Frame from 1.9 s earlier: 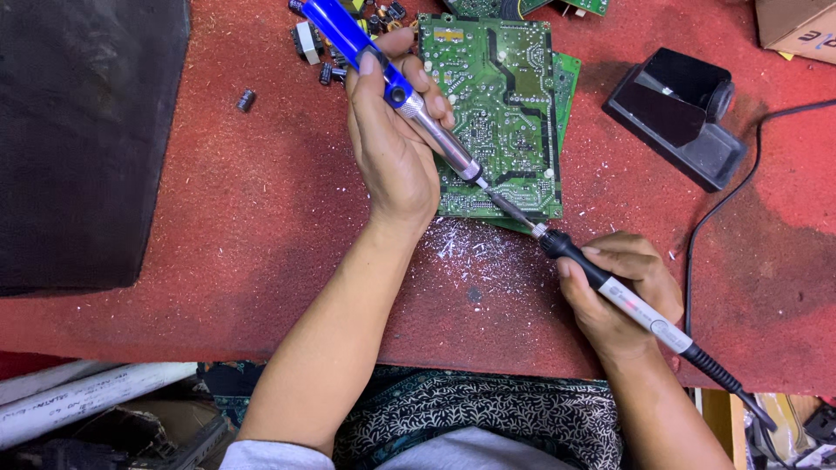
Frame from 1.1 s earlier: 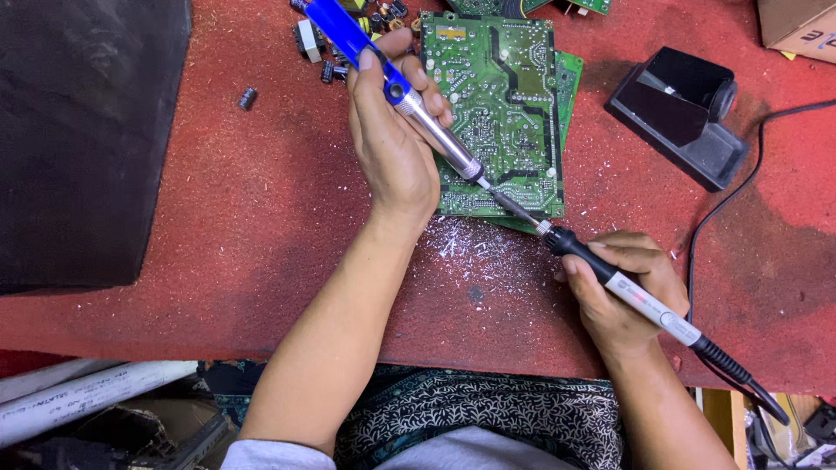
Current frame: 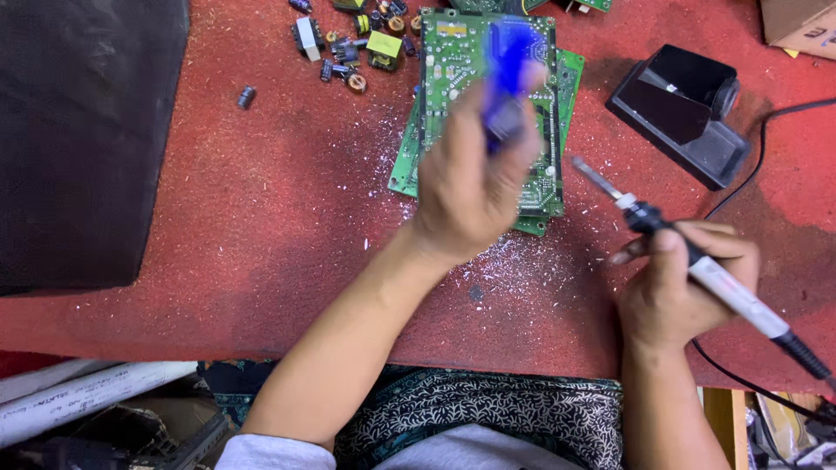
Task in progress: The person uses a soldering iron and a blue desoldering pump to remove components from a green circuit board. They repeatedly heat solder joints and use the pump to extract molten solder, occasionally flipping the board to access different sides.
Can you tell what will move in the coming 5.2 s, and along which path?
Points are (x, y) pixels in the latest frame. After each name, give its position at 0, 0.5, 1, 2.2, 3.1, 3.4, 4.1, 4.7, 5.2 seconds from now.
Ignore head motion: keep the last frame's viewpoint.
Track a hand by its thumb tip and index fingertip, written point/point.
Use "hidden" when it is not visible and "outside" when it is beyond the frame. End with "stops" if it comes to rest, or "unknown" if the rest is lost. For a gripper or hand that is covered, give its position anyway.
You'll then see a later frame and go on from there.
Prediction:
blue desoldering pump: (504, 104) (348, 88) (319, 78) (403, 106) (482, 98) (415, 84) (314, 79) (323, 53) (410, 89)
soldering iron: (700, 265) (681, 265) (631, 278) (607, 284) (685, 267) (684, 268) (668, 270) (669, 269) (679, 155)
left hand: (518, 139)/(525, 80) (270, 57)/(366, 29) (274, 35)/(261, 10) (357, 65)/(399, 32) (513, 106)/(475, 20) (441, 82)/(421, 33) (350, 44)/(327, 33) (328, 36)/outside (440, 92)/(414, 113)
right hand: (669, 233)/(687, 237) (646, 236)/(670, 238) (584, 253)/(610, 247) (555, 256)/(580, 253) (652, 243)/(669, 234) (650, 243)/(669, 236) (628, 240)/(655, 235) (629, 240)/(656, 233) (671, 131)/(660, 127)

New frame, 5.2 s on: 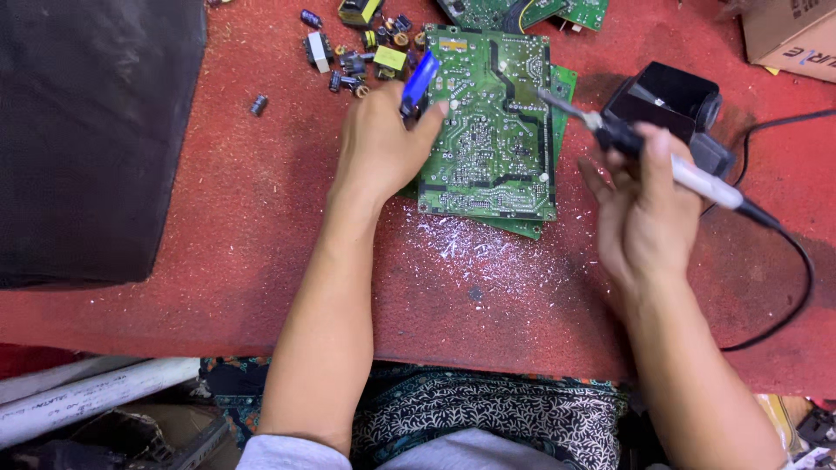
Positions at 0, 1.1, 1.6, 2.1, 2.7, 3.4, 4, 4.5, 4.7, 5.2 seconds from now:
blue desoldering pump: (414, 99) (378, 84) (391, 84) (405, 209) (430, 214) (426, 215) (427, 223) (426, 224) (425, 224) (420, 218)
soldering iron: (664, 162) (654, 100) (605, 203) (653, 255) (615, 292) (617, 292) (626, 277) (631, 273) stops
green circuit board with components: (487, 124) (496, 96) (484, 134) (487, 138) (487, 138) (485, 138) (483, 140) (482, 141) (483, 143) (481, 136)
left hand: (442, 103)/(417, 122) (432, 69)/(419, 61) (414, 73)/(408, 78) (451, 238)/(420, 162) (443, 218)/(439, 200) (441, 212)/(432, 200) (437, 210)/(432, 203) (433, 213)/(433, 204) (435, 210)/(432, 203) (435, 203)/(428, 195)
right hand: (655, 139)/(645, 136) (676, 67)/(646, 76) (570, 186)/(568, 168) (653, 238)/(662, 174) (591, 272)/(588, 254) (589, 268)/(584, 252) (592, 243)/(591, 251) (595, 234)/(601, 252) (600, 226)/(604, 246) (605, 233)/(607, 250)

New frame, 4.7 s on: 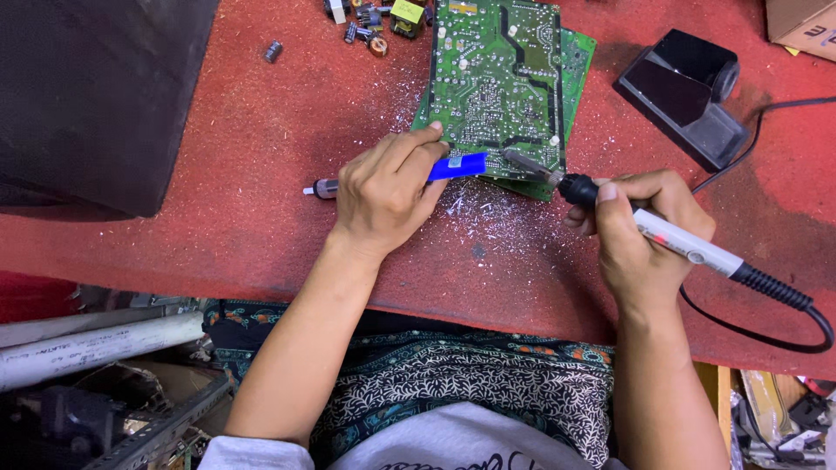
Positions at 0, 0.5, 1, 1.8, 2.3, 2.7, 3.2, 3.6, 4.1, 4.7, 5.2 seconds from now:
blue desoldering pump: (434, 171) (429, 164) (426, 164) (408, 134) (450, 93) (451, 100) (474, 155) (470, 128) (465, 117) (521, 139) (506, 109)
soldering iron: (641, 221) (635, 221) (625, 224) (649, 120) (655, 110) (657, 112) (676, 113) (659, 121) (655, 119) (691, 120) (656, 156)
green circuit board with components: (496, 91) (495, 84) (493, 82) (511, 41) (514, 33) (515, 36) (531, 29) (522, 28) (515, 33) (541, 21) (552, 38)
left hand: (445, 157)/(442, 148) (445, 151)/(438, 140) (441, 149)/(440, 137) (460, 104)/(374, 33) (516, 77)/outside (522, 92)/(443, 3) (524, 130)/(481, 77) (510, 58)/(502, 69) (508, 58)/(508, 79) (518, 47)/(556, 65) (563, 73)/(556, 109)
right hand: (608, 178)/(611, 200) (614, 185)/(614, 204) (610, 190)/(601, 198) (586, 94)/(638, 64) (579, 80)/(647, 49) (579, 86)/(651, 53) (600, 77)/(679, 54) (584, 87)/(658, 61) (581, 87)/(655, 59) (614, 83)/(696, 67) (613, 137)/(649, 108)

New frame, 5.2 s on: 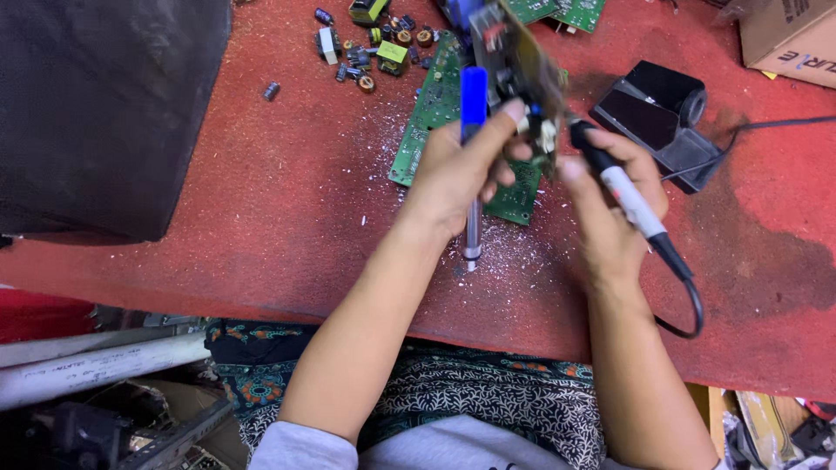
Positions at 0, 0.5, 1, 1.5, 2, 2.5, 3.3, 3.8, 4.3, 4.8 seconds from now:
blue desoldering pump: (473, 137) (491, 152) (500, 153) (489, 152) (510, 175) (511, 176) (469, 193) (460, 202) (456, 209) (466, 211)
soldering iron: (614, 178) (649, 164) (659, 169) (664, 163) (645, 163) (646, 165) (697, 232) (663, 246) stops
green circuit board with components: (516, 72) (543, 91) (555, 94) (555, 90) (538, 81) (536, 79) (499, 80) (503, 84) (501, 83) (509, 81)
left hand: (519, 105)/(520, 135) (544, 139)/(530, 173) (551, 143)/(521, 170) (553, 147)/(531, 147) (538, 164)/(527, 155) (532, 167)/(524, 158) (505, 172)/(490, 139) (491, 180)/(481, 152) (490, 183)/(483, 150) (499, 179)/(497, 171)
right hand: (572, 161)/(605, 134) (585, 143)/(640, 113) (603, 142)/(650, 121) (606, 137)/(654, 115) (582, 139)/(632, 114) (579, 146)/(628, 119) (692, 210)/(663, 195) (624, 226)/(631, 214) stops

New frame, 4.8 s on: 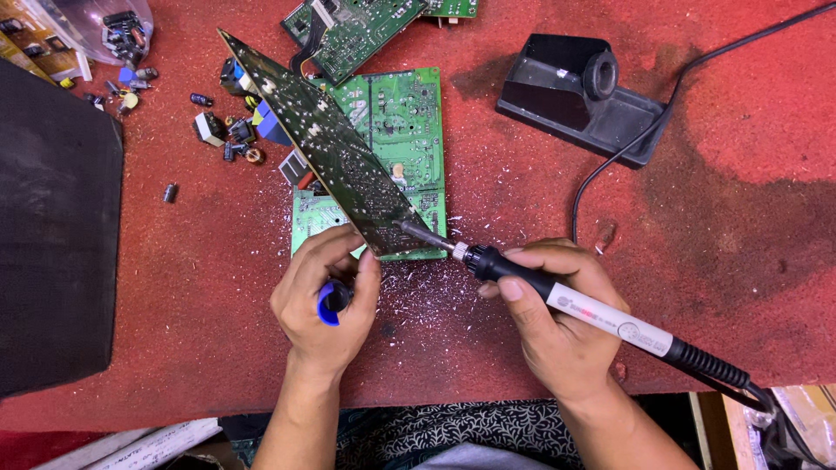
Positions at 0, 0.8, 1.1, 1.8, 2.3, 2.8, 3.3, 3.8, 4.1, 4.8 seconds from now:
blue desoldering pump: (333, 302) (358, 294) (359, 294) (355, 309) (257, 298) (280, 271) (200, 220) (248, 212) (107, 189) (207, 146)
soldering iron: (556, 295) (560, 301) (558, 299) (575, 271) (601, 229) (611, 218) (546, 186) (499, 124) (554, 106) (527, 129)
green circuit board with components: (328, 154) (329, 155) (328, 155) (323, 163) (300, 187) (349, 173) (342, 180) (348, 168) (354, 162) (354, 162)
left hand: (367, 250)/(360, 245) (378, 250)/(356, 251) (381, 250)/(358, 250) (417, 289)/(353, 245) (287, 263)/(295, 265) (312, 242)/(322, 251) (225, 187)/(241, 203) (277, 202)/(289, 215) (15, 150)/(104, 128) (169, 136)/(196, 104)
right hand: (506, 281)/(518, 259) (510, 285)/(524, 265) (506, 284)/(520, 262) (524, 255)/(526, 242) (585, 201)/(562, 199) (601, 188)/(573, 186) (518, 155)/(495, 160) (468, 93)/(451, 109) (529, 85)/(528, 98) (510, 110)/(500, 116)

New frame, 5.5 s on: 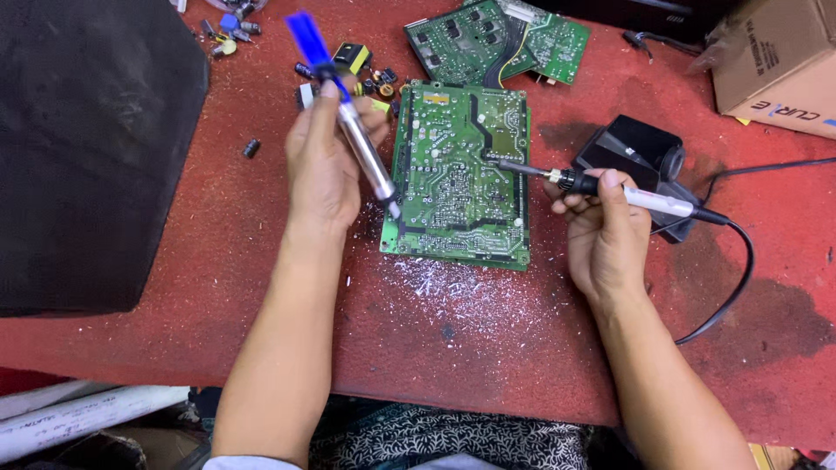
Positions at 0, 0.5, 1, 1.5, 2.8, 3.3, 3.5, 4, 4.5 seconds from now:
blue desoldering pump: (345, 110) (376, 146) (337, 99) (320, 127) (359, 118) (353, 111) (353, 110) stops
soldering iron: (619, 193) (620, 203) (666, 181) (628, 205) (565, 241) (560, 253) (557, 261) (569, 249) (568, 249)
green circuit board with components: (462, 171) (469, 191) stops
flat bright green circuit board: (393, 235) (404, 253) (402, 264) stops
left hand: (332, 91)/(353, 83) (373, 123)/(397, 129) (310, 76)/(363, 65) (269, 79)/(344, 125) (335, 93)/(382, 93) (346, 100)/(387, 93) (347, 99)/(389, 94) stops
right hand: (607, 176)/(593, 182) (616, 184)/(588, 191) (662, 157)/(648, 173) (616, 189)/(605, 188) (540, 231)/(545, 224) (531, 241)/(536, 234) (529, 248)/(534, 239) (543, 235)/(547, 231) (541, 235)/(546, 230)

